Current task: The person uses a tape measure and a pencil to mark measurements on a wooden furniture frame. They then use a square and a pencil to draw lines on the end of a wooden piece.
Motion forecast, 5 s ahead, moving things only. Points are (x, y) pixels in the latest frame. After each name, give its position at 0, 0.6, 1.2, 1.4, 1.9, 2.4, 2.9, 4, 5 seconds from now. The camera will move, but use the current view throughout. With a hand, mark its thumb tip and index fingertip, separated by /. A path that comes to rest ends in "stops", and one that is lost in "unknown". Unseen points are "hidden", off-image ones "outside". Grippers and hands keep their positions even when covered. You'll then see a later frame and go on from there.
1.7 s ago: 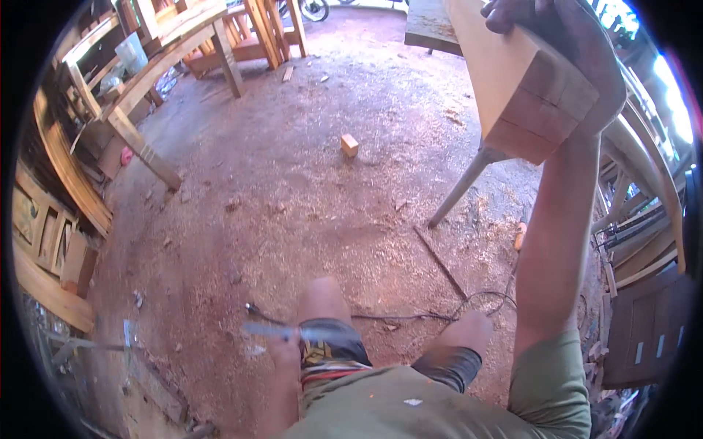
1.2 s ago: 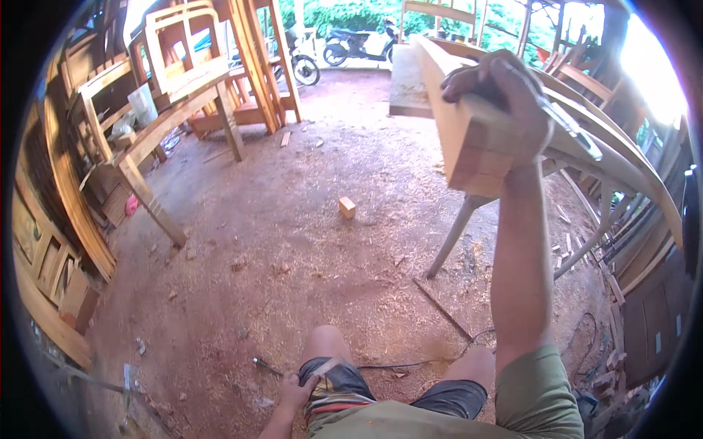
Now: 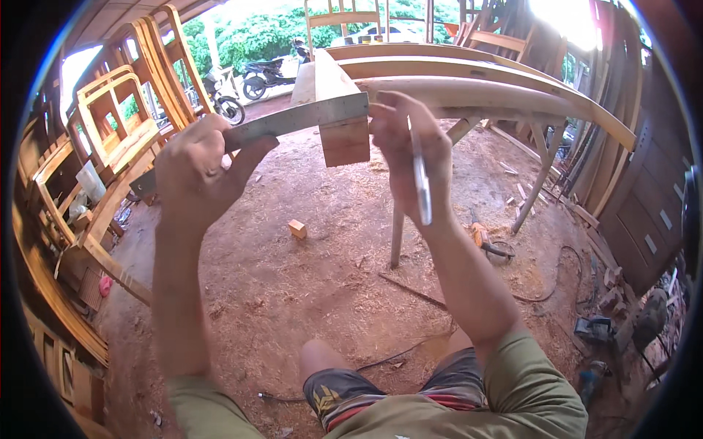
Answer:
steel ruler: (250, 133) (263, 135) (252, 124) (254, 122) (262, 119) (261, 121) (260, 122) (257, 122) (254, 124)
clear ballpoint pen: (420, 173) (388, 159) (405, 166) (391, 172) (398, 175) (399, 175) (400, 176) (406, 175) (427, 179)
left hand: (269, 144)/(225, 163) (324, 117)/(303, 128) (310, 118)/(303, 121) (306, 122)/(305, 120) (318, 121)/(308, 119) (319, 119)/(308, 121) (320, 122)/(308, 124) (313, 117)/(307, 120) (310, 119)/(306, 121)
right hand: (370, 129)/(381, 95) (363, 113)/(366, 109) (374, 128)/(372, 108) (364, 138)/(368, 111) (360, 140)/(364, 113) (360, 140)/(366, 113) (363, 137)/(362, 115) (366, 140)/(364, 117) (394, 133)/(378, 111)

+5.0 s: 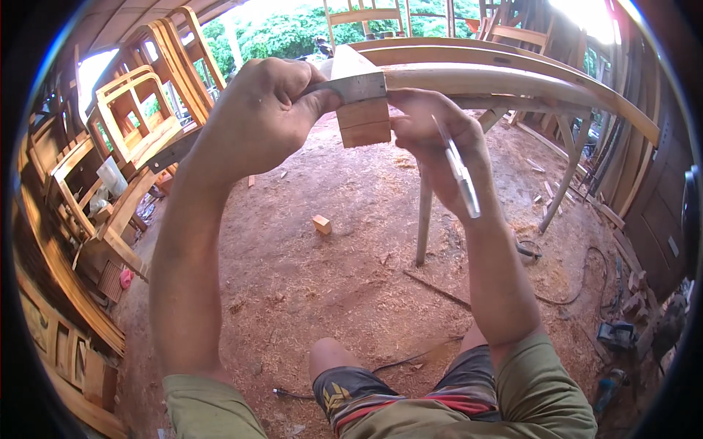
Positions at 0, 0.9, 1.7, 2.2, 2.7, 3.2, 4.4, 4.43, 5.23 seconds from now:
steel ruler: (269, 106) (267, 111) (267, 111) (266, 111) (268, 111) (267, 111) (305, 267) (314, 282) (363, 364)
clear ballpoint pen: (454, 162) (451, 155) (445, 152) (448, 152) (448, 149) (451, 149) (464, 138) (461, 138) (452, 146)
left hand: (327, 100)/(324, 104) (335, 96)/(324, 96) (333, 96)/(323, 97) (334, 96)/(325, 96) (333, 95)/(324, 98) (334, 94)/(323, 94) (295, 225)/(307, 246) (302, 245)/(314, 264) (356, 339)/(361, 344)
right hand: (415, 112)/(398, 91) (380, 116)/(390, 104) (378, 119)/(393, 111) (378, 121)/(394, 111) (377, 120)/(397, 111) (377, 121)/(396, 110) (386, 109)/(393, 105) (384, 110)/(392, 105) (381, 120)/(398, 110)

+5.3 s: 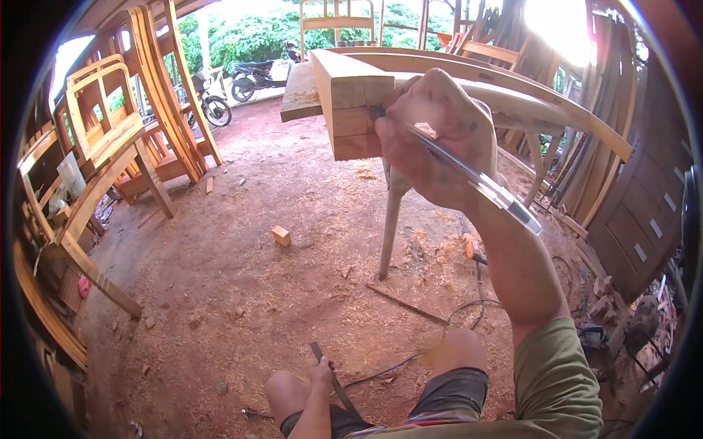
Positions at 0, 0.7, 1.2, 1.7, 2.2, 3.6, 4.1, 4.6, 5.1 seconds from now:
steel ruler: (333, 381) (334, 381) (335, 380) (334, 381) (335, 378) (323, 371) (325, 371) (332, 371) (316, 339)
clear ballpoint pen: (459, 166) (463, 166) (459, 161) (467, 161) (470, 157) (340, 437) (394, 400) (431, 367) (455, 342)
left hand: (324, 356)/(329, 361) (325, 354)/(331, 360) (326, 355)/(332, 361) (325, 356)/(330, 361) (325, 353)/(331, 360) (310, 351)/(317, 357) (314, 352)/(319, 358) (320, 351)/(325, 357) (310, 322)/(316, 325)
right hand: (380, 130)/(402, 122) (379, 132)/(402, 127) (380, 121)/(405, 120) (381, 123)/(405, 118) (381, 124)/(405, 120) outside/(331, 430) outside/(342, 438) outside (413, 341)/(401, 340)

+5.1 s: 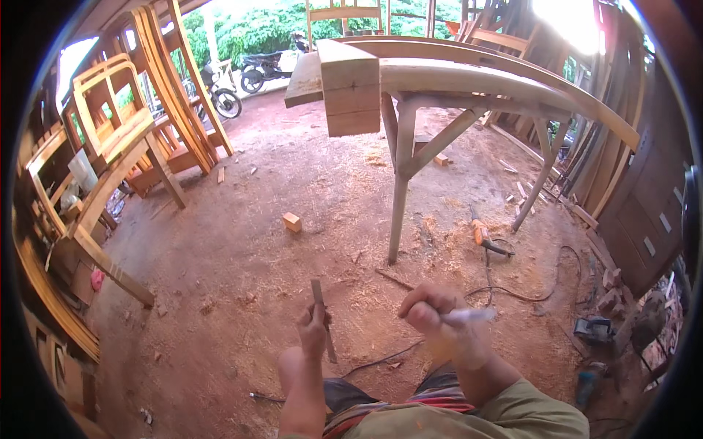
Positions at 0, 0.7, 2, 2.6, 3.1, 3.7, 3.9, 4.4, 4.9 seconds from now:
steel ruler: (324, 320) (253, 116) stops
clear ballpoint pen: (453, 317) (513, 266) (456, 174) (479, 187) (449, 206) (461, 182) (500, 178) (442, 165) (431, 176)
left hand: (318, 303)/(324, 307) (320, 117)/(282, 119) (310, 123)/(287, 112) (298, 118)/(288, 105) (300, 121)/(285, 108) (315, 124)/(285, 120) stops
right hand: (411, 314)/(400, 315) (483, 224)/(455, 214) (421, 126)/(404, 138) (444, 132)/(417, 144) (394, 139)/(397, 115) (406, 136)/(389, 110) (436, 132)/(408, 126) (370, 133)/(381, 117) (363, 134)/(379, 120)

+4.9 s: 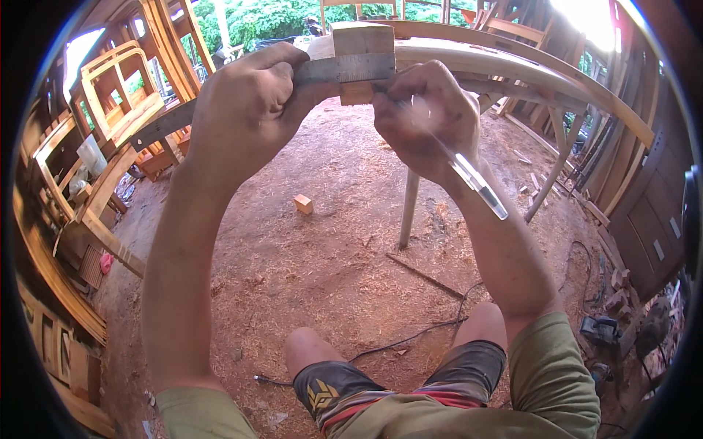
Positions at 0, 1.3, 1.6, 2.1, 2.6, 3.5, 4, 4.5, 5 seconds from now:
steel ruler: (261, 87) (261, 87) (262, 87) (264, 89) (261, 87) (262, 88) (262, 87) (257, 75) (293, 104)
clear ballpoint pen: (446, 151) (442, 153) (445, 152) (455, 147) (491, 148) (493, 165) (491, 160) (480, 143) (461, 134)
left hand: (324, 94)/(294, 86) (324, 95)/(297, 86) (323, 94)/(299, 83) (320, 95)/(298, 84) (318, 94)/(298, 82) (322, 94)/(299, 85) (316, 93)/(298, 84) (318, 66)/(291, 75) (336, 15)/(339, 27)
right hand: (375, 106)/(392, 92) (376, 105)/(396, 95) (372, 102)/(393, 96) (376, 103)/(392, 89) (448, 66)/(424, 71) (445, 84)/(416, 82) (442, 78)/(417, 82) (409, 99)/(415, 80) (386, 102)/(397, 87)

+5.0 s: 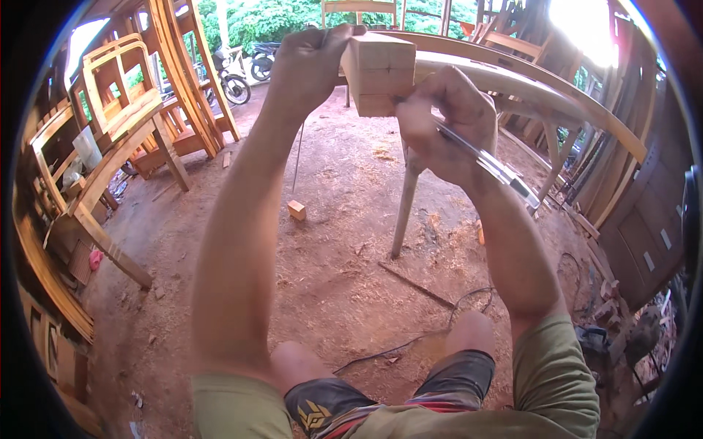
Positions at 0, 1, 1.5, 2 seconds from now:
steel ruler: (304, 110) (335, 88) stops
left hand: (355, 24)/(355, 36) (340, 40)/(363, 36) stops
right hand: (401, 115)/(412, 101) (398, 115)/(419, 113) (396, 121)/(414, 110) (398, 112)/(420, 113)

